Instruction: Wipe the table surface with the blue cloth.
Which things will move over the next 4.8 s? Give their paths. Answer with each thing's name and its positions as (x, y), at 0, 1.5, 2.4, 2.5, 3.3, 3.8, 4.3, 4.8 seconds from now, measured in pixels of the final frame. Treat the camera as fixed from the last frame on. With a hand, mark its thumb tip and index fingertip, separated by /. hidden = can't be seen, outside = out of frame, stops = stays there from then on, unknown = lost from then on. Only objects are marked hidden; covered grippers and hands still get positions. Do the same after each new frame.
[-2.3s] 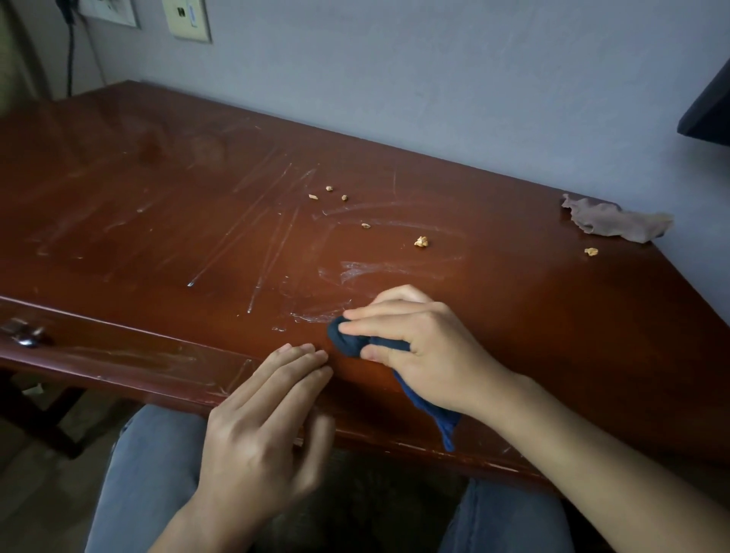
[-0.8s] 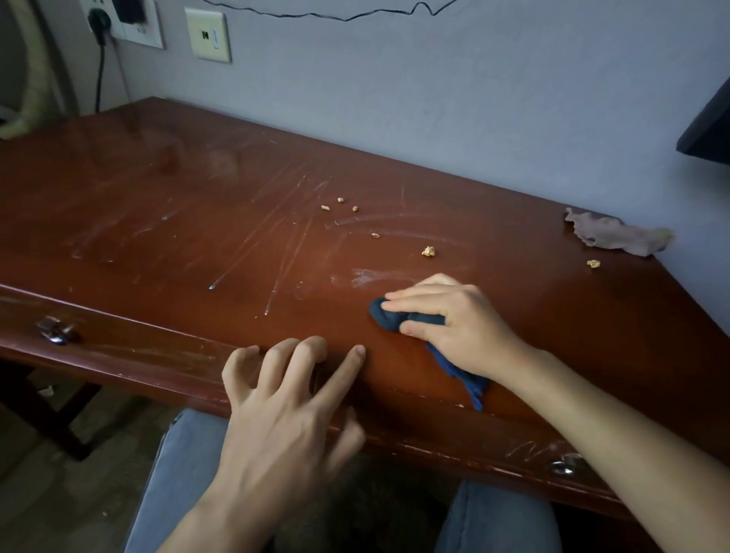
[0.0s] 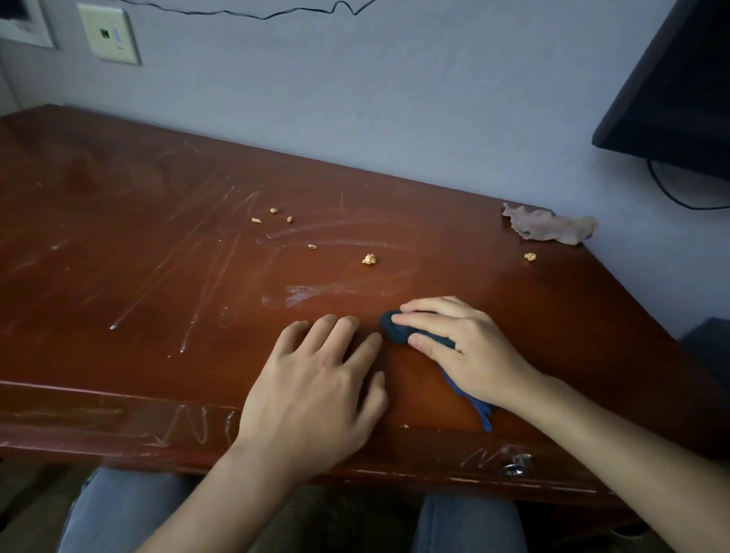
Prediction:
blue cloth: (424, 336) (429, 261) (419, 286) (420, 315) (404, 214) (428, 312) (405, 227) (423, 308)
left hand: (376, 374)/(364, 341) (379, 385)/(381, 340) (391, 369)/(395, 327) (395, 371)/(398, 326) (416, 359)/(409, 302) (416, 362)/(411, 303) (426, 370)/(411, 305) (421, 367)/(407, 312)
right hand: (416, 335)/(397, 312) (428, 257)/(414, 247) (410, 287)/(395, 270) (411, 318)/(393, 295) (399, 208)/(395, 201) (416, 312)/(397, 290) (399, 222)/(393, 213) (411, 308)/(394, 286)

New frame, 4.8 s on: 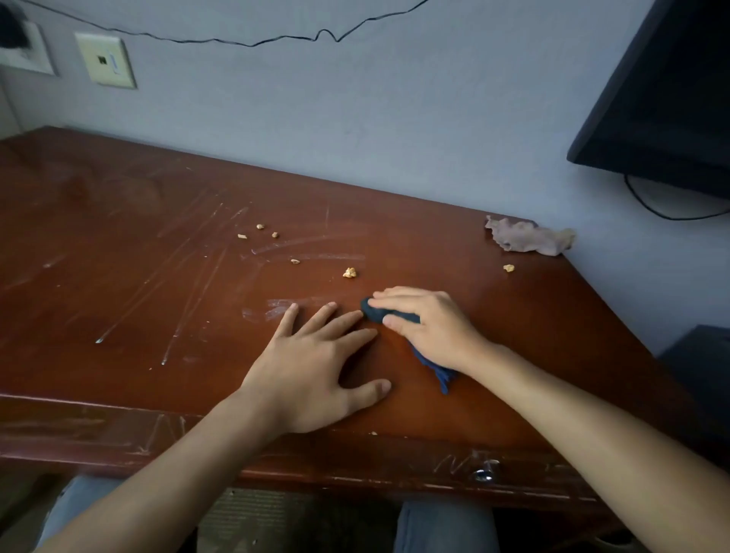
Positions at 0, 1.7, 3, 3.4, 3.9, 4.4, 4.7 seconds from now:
blue cloth: (399, 319) (397, 315) (362, 280) (383, 264) (364, 292) (304, 294) (268, 300)
left hand: (390, 377)/(381, 324) (456, 256)/(456, 247) (351, 389)/(353, 328) (345, 388)/(342, 347) (308, 395)/(309, 357) (259, 414)/(264, 378) (234, 418)/(239, 396)
right hand: (388, 319)/(372, 298) (394, 313)/(389, 289) (350, 279)/(344, 265) (370, 261)/(365, 248) (352, 291)/(341, 273) (298, 289)/(288, 271) (256, 299)/(244, 280)

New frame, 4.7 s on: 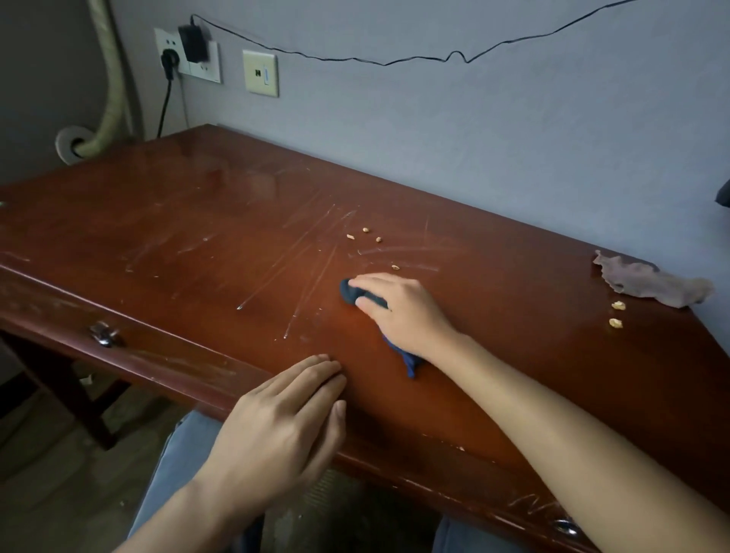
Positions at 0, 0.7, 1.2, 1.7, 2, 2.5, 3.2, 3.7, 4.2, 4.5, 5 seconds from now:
blue cloth: (371, 300) (413, 319) (476, 278) (473, 247) (452, 283) (460, 269) (465, 236) (451, 221) (440, 242) (454, 250) (434, 216)
left hand: (341, 399)/(343, 381) (352, 378)/(349, 374) (433, 349)/(425, 302) (441, 349)/(437, 297) (445, 348)/(442, 295) (431, 361)/(418, 327) (446, 345)/(439, 301) (450, 346)/(444, 289) (447, 346)/(442, 292) (449, 346)/(442, 292) (444, 348)/(436, 293)
right hand: (361, 297)/(353, 278) (411, 317)/(398, 296) (471, 273)/(466, 259) (470, 244)/(467, 233) (447, 287)/(434, 270) (458, 271)/(445, 254) (461, 236)/(454, 227) (446, 218)/(443, 213) (439, 244)/(428, 233) (457, 252)/(447, 241) (433, 214)/(426, 205)

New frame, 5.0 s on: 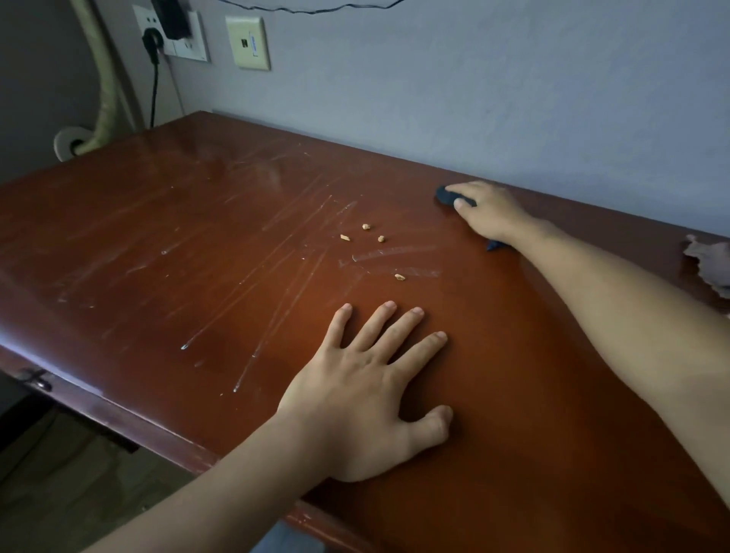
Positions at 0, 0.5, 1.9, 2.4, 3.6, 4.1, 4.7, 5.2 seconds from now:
blue cloth: (459, 202) (455, 321) (489, 367) (496, 370) (423, 260) (435, 267) (366, 287) (386, 313)
small oblong crumb: (399, 276) (399, 276) (663, 325) (659, 318) stops
left hand: (457, 408)/(450, 320) (422, 388)/(418, 352) (664, 326)/(666, 325) (511, 307)/(531, 310) (413, 392)/(401, 317) (342, 408)/(339, 413) (305, 410)/(308, 410) (352, 367)/(346, 336)
right hand: (457, 199)/(449, 187) (453, 327)/(436, 303) (519, 399)/(516, 358) (513, 387)/(509, 349) (422, 262)/(419, 245) (433, 263)/(433, 246) (368, 300)/(367, 283) (364, 299)/(369, 289)

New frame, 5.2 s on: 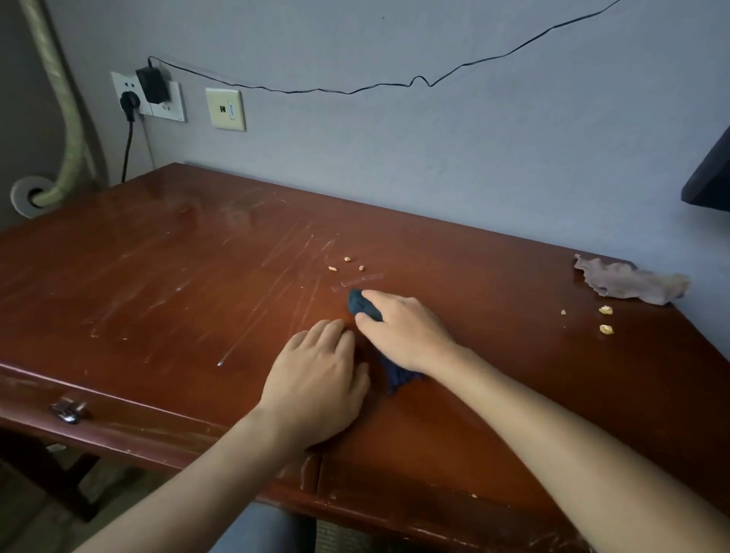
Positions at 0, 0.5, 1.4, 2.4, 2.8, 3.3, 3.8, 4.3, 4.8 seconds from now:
blue cloth: (374, 325) (409, 330) stops
small oblong crumb: (332, 268) (332, 268) (332, 268) (341, 260) (399, 274) (472, 290) (545, 307) stops
small round crumb: (362, 268) (357, 265) (596, 326) stops
small round crumb: (348, 259) (348, 259) (348, 259) (348, 259) (348, 259) (348, 259) (348, 259) (344, 253) (443, 282)
left hand: (363, 361)/(349, 343) (380, 355)/(366, 303) (428, 383)/(420, 334) (401, 366)/(395, 336) (408, 372)/(394, 344) (410, 373)/(397, 343) (404, 373)/(393, 349) (404, 373)/(395, 347) (400, 375)/(390, 350)
right hand: (362, 312)/(361, 306) (356, 262)/(359, 265) (600, 312)/(591, 313) (342, 251)/(347, 258) (552, 300)/(546, 308) (565, 291)/(570, 300) (517, 270)/(526, 284) (343, 257)/(345, 259) (510, 269)/(499, 280)

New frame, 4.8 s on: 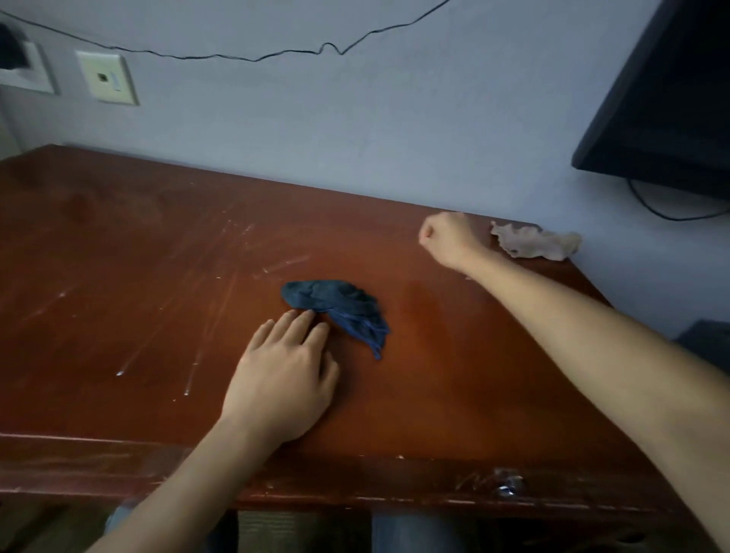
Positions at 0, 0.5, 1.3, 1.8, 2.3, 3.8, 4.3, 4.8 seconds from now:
blue cloth: (341, 308) (341, 308) (322, 244) (321, 246) (316, 304) (323, 227) (338, 203) (290, 285)
small round crumb: (377, 259) (474, 279) stops
left hand: (329, 356)/(320, 332) (337, 352)/(330, 316) (311, 350)/(313, 313) (318, 349)/(305, 303) (324, 349)/(307, 298) (335, 344)/(320, 299) (332, 354)/(311, 314) (310, 338)/(306, 340)
right hand: (432, 240)/(423, 251) (490, 219)/(496, 247) (324, 238)/(321, 239) (319, 247)/(314, 239) (312, 306)/(298, 288) (323, 228)/(314, 219) (333, 201)/(331, 197) (296, 286)/(284, 271)

